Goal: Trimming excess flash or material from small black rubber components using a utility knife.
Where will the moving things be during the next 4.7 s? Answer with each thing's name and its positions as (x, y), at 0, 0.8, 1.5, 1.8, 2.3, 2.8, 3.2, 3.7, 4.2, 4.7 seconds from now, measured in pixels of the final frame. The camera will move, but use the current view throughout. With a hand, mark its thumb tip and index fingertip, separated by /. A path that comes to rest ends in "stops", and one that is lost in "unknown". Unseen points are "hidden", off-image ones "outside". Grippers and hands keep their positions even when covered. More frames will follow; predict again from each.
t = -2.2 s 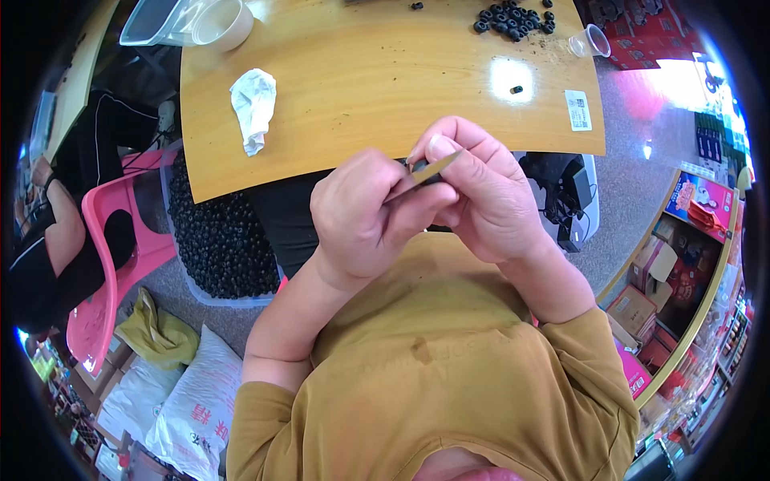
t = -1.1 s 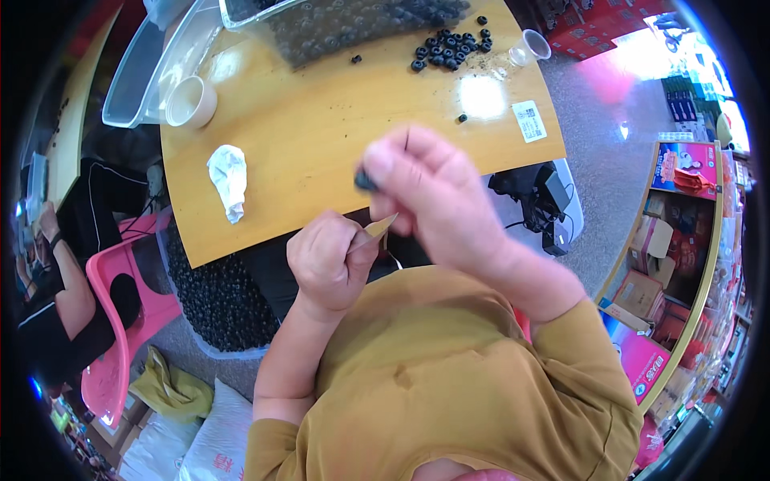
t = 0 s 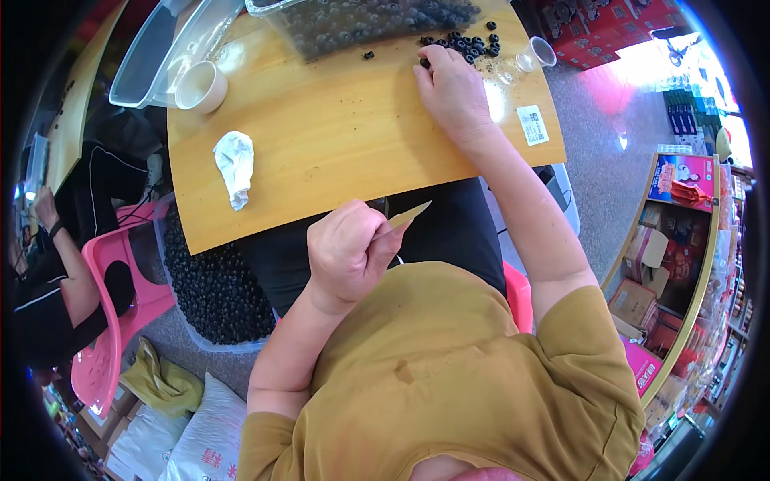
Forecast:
utility knife: (403, 219) (406, 215) (388, 209) (390, 225) (398, 230) (402, 254) (415, 256) (422, 259) (442, 245) (432, 225)
black rubber grommet: (425, 63) (396, 98) (404, 161) (414, 206) (395, 232) (396, 239) (398, 239) (403, 239) hidden hidden
left hand: (400, 216)/(379, 234) (402, 214)/(381, 232) (395, 212)/(366, 232) (403, 234)/(368, 246) (426, 248)/(379, 242) (422, 255)/(374, 256) (415, 247)/(376, 256) (412, 252)/(380, 264) (429, 249)/(403, 251) (419, 232)/(389, 245)
right hand: (421, 66)/(427, 55) (398, 101)/(400, 91) (413, 164)/(391, 149) (434, 191)/(390, 192) (412, 212)/(382, 223) (420, 215)/(390, 234) (419, 210)/(395, 233) (419, 206)/(399, 230) outside (440, 55)/(442, 37)

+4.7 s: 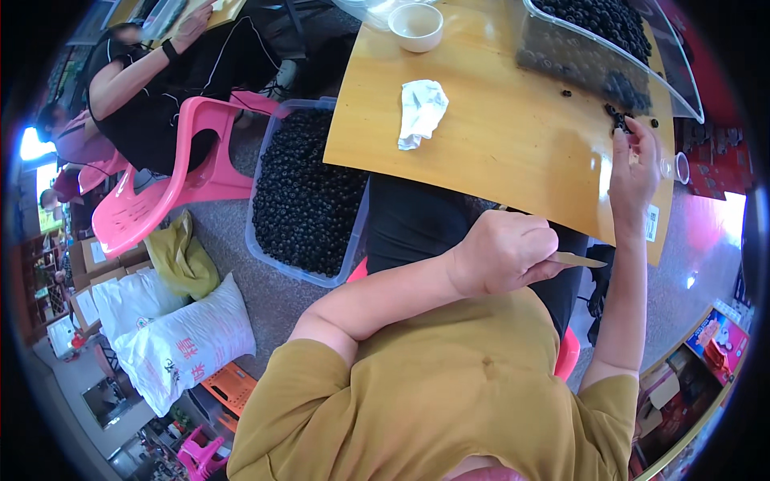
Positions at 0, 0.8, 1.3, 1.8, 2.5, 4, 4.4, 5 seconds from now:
utility knife: (571, 260) (553, 262) (549, 257) (551, 260) (556, 248) (556, 279) (556, 294) (551, 286)
black rubber grommet: hidden hidden (611, 162) (611, 163) (592, 244) (564, 267) stops
left hand: (555, 260)/(534, 257) (552, 261)/(532, 259) (554, 258)/(532, 256) (554, 258)/(533, 258) (560, 255)/(532, 254) (556, 285)/(526, 262) (547, 283)/(523, 264) (541, 271)/(525, 261)
right hand: (625, 133)/(631, 120) (604, 139)/(612, 125) (638, 147)/(638, 139) (611, 164)/(616, 158) (614, 234)/(585, 227) (586, 246)/(560, 255) (583, 247)/(557, 259) (584, 258)/(559, 264)

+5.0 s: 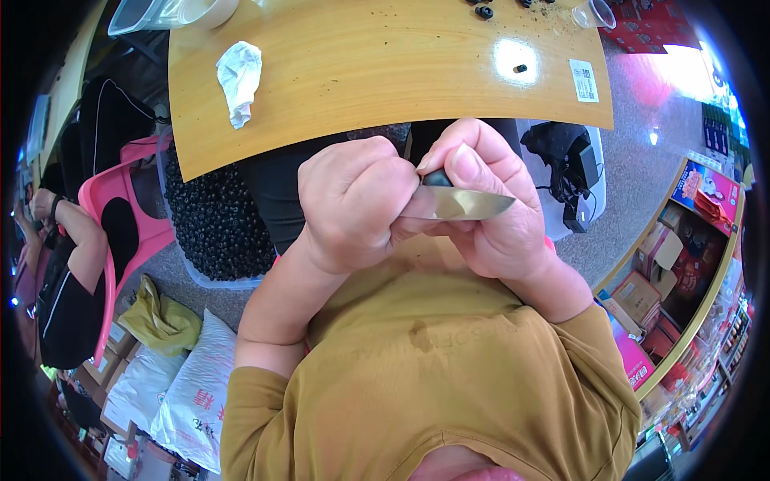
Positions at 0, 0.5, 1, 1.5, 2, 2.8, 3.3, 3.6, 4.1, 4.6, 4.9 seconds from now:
utility knife: (455, 203) (449, 205) (462, 198) (467, 182) (442, 154) (425, 147) (451, 195) (438, 201) (448, 220) (445, 212) (441, 207)
black rubber grommet: (484, 12) (484, 12) (484, 12) (484, 10) (452, 42) (424, 132) (429, 164) (428, 171) (429, 180) stops
left hand: (434, 188)/(398, 186) (449, 191)/(398, 191) (440, 187)/(415, 192) (462, 178)/(417, 188) (439, 154)/(402, 169) (450, 166)/(393, 166) (444, 182)/(397, 189) (453, 193)/(392, 190) (441, 182)/(387, 196) (440, 189)/(389, 191) (457, 195)/(394, 191)

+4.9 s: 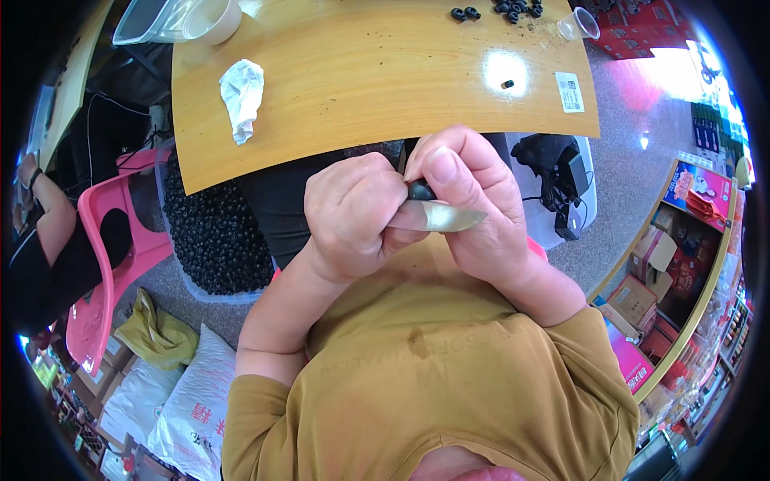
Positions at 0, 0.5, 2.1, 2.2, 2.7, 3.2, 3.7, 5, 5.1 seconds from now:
utility knife: (433, 218) (440, 208) (444, 220) (442, 220) (445, 220) (444, 207) (390, 161) (443, 214) (432, 209)
black rubber grommet: (457, 13) (457, 13) (457, 13) (457, 13) (457, 13) (457, 13) (448, 52) (416, 180) (416, 184)
black rubber grommet: (472, 12) (472, 12) (472, 12) (472, 12) (472, 12) (473, 12) outside stops
left hand: (448, 206)/(390, 203) (439, 199)/(388, 196) (430, 191)/(392, 201) (429, 191)/(393, 201) (441, 195)/(399, 211) (445, 193)/(408, 202) (405, 151)/(369, 173) (419, 193)/(386, 199) (422, 195)/(379, 203)
right hand: (445, 158)/(421, 178) (440, 147)/(423, 175) (447, 140)/(436, 173) (450, 134)/(439, 168) unknown

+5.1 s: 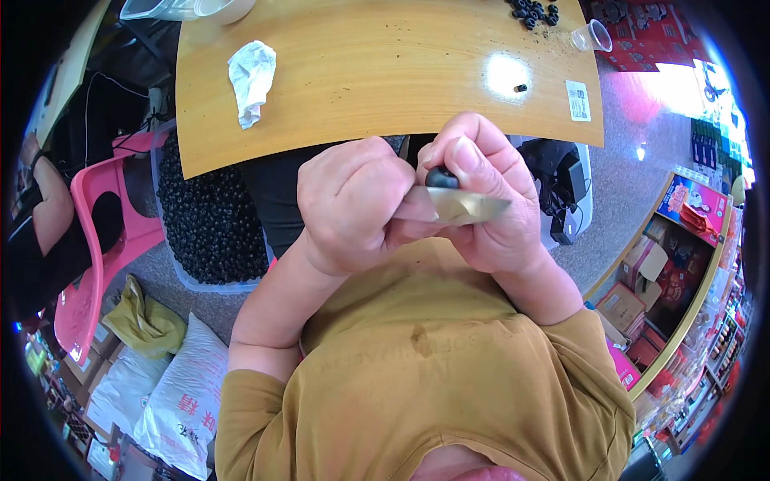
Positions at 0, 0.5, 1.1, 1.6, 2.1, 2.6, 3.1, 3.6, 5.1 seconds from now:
utility knife: (450, 206) (452, 213) (453, 191) (450, 180) (450, 177) (451, 175) (455, 177) (439, 157) (438, 209)
black rubber grommet: outside outside outside outside outside (436, 10) (451, 21) (445, 46) (430, 171)
small black rubber scrap: outside outside outside outside outside (423, 8) stops
left hand: (440, 191)/(396, 196) (447, 194)/(401, 194) (448, 178)/(405, 190) (448, 170)/(408, 184) unknown

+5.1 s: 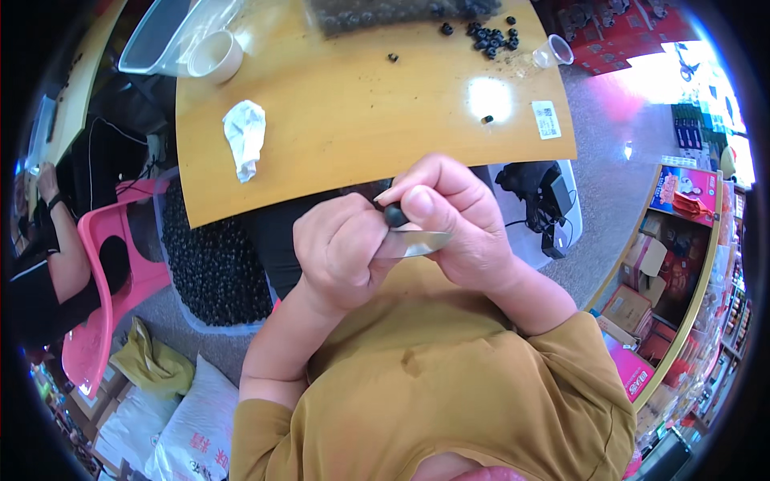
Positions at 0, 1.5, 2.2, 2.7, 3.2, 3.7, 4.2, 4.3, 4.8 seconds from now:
utility knife: (411, 244) (395, 187) (377, 176) (371, 208) (408, 208) (417, 211) (434, 255) (426, 237) (400, 254)
black rubber grommet: (446, 29) (400, 84) (397, 198) (408, 196) (404, 219) (407, 228) (410, 236) (409, 230) (403, 232)
left hand: (414, 219)/(379, 230) (401, 192)/(373, 207) (381, 194)/(386, 199) (403, 205)/(389, 211) (428, 231)/(412, 189) (437, 242)/(380, 230) (424, 237)/(380, 244) (424, 235)/(382, 243) (419, 233)/(375, 239)
right hand: (421, 187)/(393, 202) (409, 77)/(402, 77) (407, 215)/(381, 179) (424, 204)/(381, 173) (428, 219)/(377, 197) (435, 218)/(401, 189) (438, 211)/(412, 217) (441, 209)/(415, 215) (427, 207)/(408, 225)

